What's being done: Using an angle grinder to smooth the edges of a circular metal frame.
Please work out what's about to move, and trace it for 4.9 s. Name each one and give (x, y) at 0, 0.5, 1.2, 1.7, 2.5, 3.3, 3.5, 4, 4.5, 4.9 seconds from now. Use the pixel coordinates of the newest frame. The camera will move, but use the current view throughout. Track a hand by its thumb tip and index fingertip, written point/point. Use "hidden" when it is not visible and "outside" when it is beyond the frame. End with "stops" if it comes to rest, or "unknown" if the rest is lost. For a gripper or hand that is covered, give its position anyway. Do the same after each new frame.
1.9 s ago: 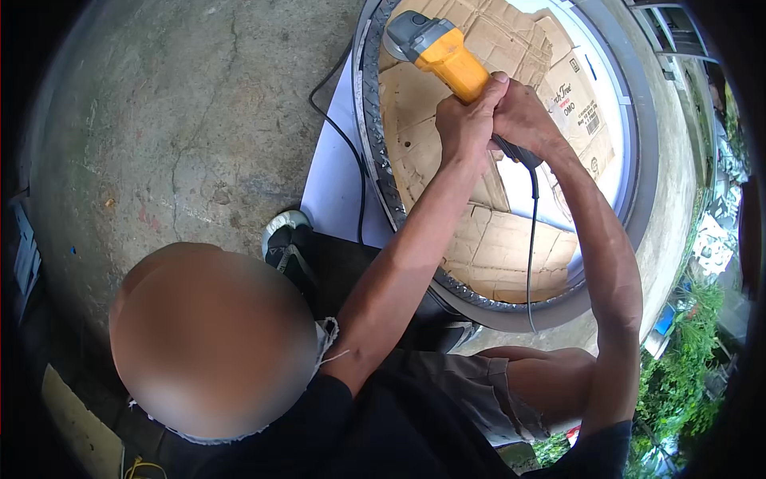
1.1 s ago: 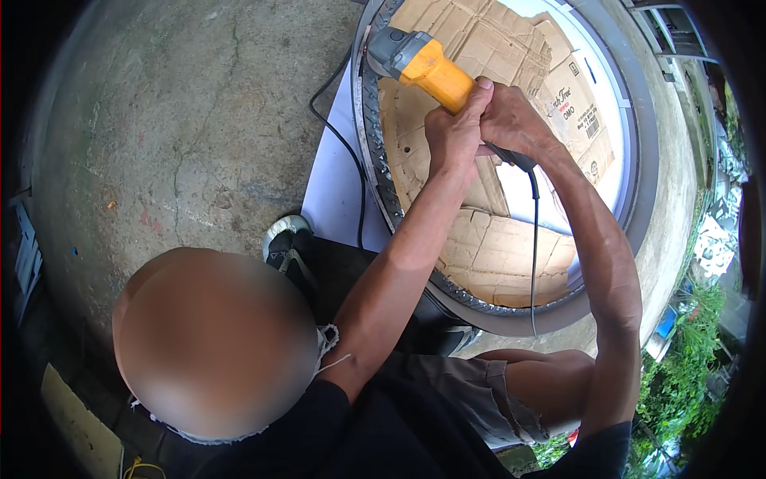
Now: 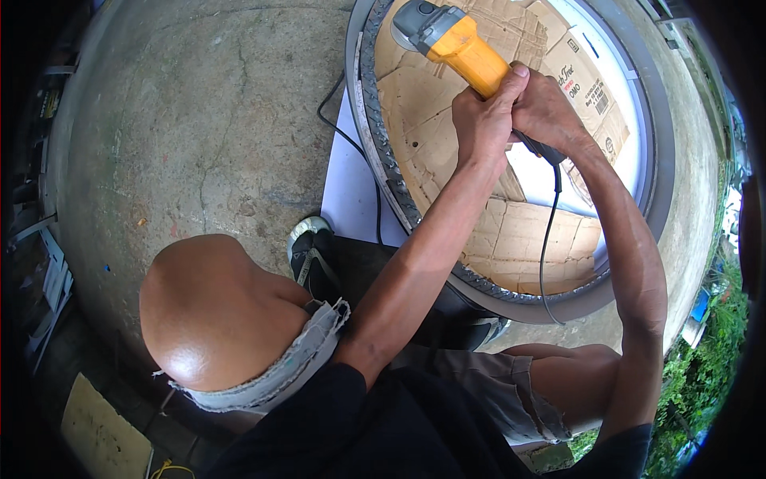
yellow corded angle grinder: (474, 59) (563, 63) (567, 67) (568, 45) (445, 86) (435, 88) (435, 89) (435, 82) (438, 83) (444, 69)
left hand: (521, 69)/(513, 80) (625, 98)/(598, 90) (613, 100)/(594, 99) (614, 60)/(597, 75) (496, 90)/(491, 103) (478, 84)/(477, 98) (481, 83)/(480, 100) (477, 78)/(482, 92) (481, 83)/(483, 95) (489, 73)/(488, 90)
right hand: (501, 107)/(510, 97) (570, 97)/(573, 82) (558, 121)/(583, 87) (562, 99)/(586, 86) (471, 137)/(483, 121) (459, 139)/(476, 123) (460, 143)/(478, 126) (464, 139)/(480, 122) (466, 139)/(481, 123) (460, 121)/(479, 112)

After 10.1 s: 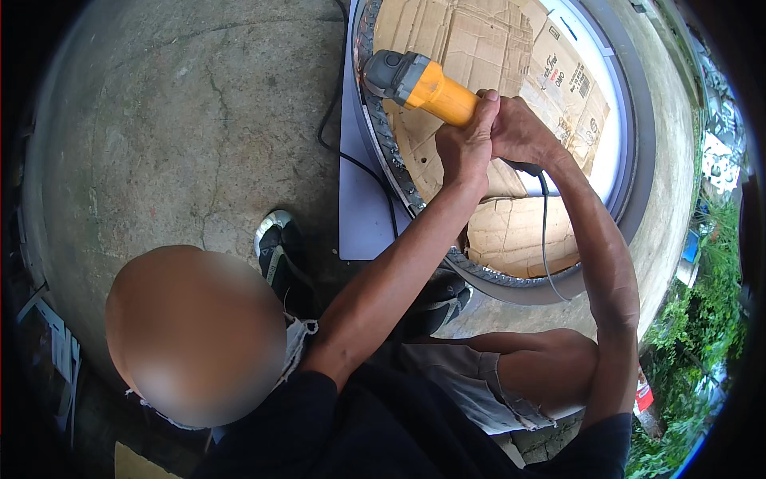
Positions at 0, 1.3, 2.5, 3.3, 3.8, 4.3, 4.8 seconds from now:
yellow corded angle grinder: (442, 96) (438, 98) (443, 104) (463, 82) (514, 62) (487, 76) (446, 82)
left hand: (489, 96)/(485, 102) (490, 97)/(483, 106) (491, 104)/(484, 112) (512, 89)/(498, 97) (561, 89)/(535, 86) (542, 91)/(520, 92) (500, 81)/(492, 88)
right hand: (469, 144)/(483, 126) (471, 149)/(486, 130) (472, 151)/(483, 132) (489, 135)/(499, 112) (519, 131)/(524, 94) (507, 130)/(517, 114) (481, 138)/(487, 113)

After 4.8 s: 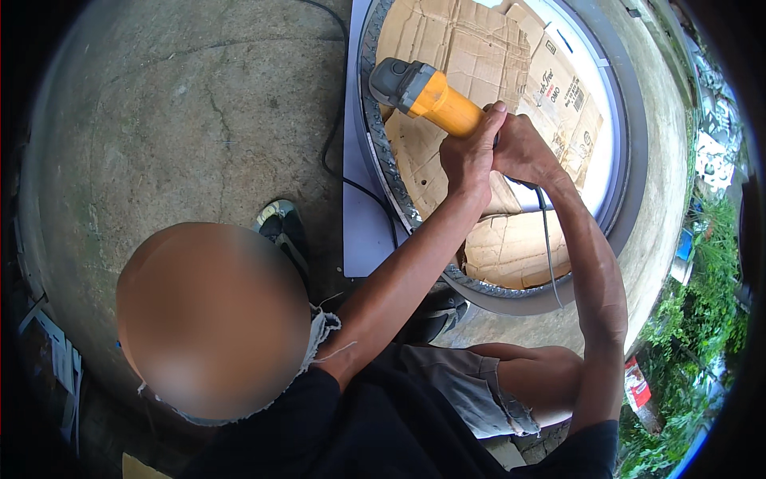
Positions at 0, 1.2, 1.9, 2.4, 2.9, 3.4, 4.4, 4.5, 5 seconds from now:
left hand: (499, 108)/(490, 112) (490, 102)/(485, 108) (489, 100)/(484, 106) (490, 98)/(486, 105) (491, 99)/(487, 104) (489, 97)/(486, 103) (497, 98)/(491, 102) (497, 97)/(491, 101) (487, 98)/(481, 103)
right hand: (479, 162)/(485, 136) (471, 159)/(485, 135) (472, 157)/(484, 132) (473, 157)/(486, 132) (474, 152)/(487, 129) stops

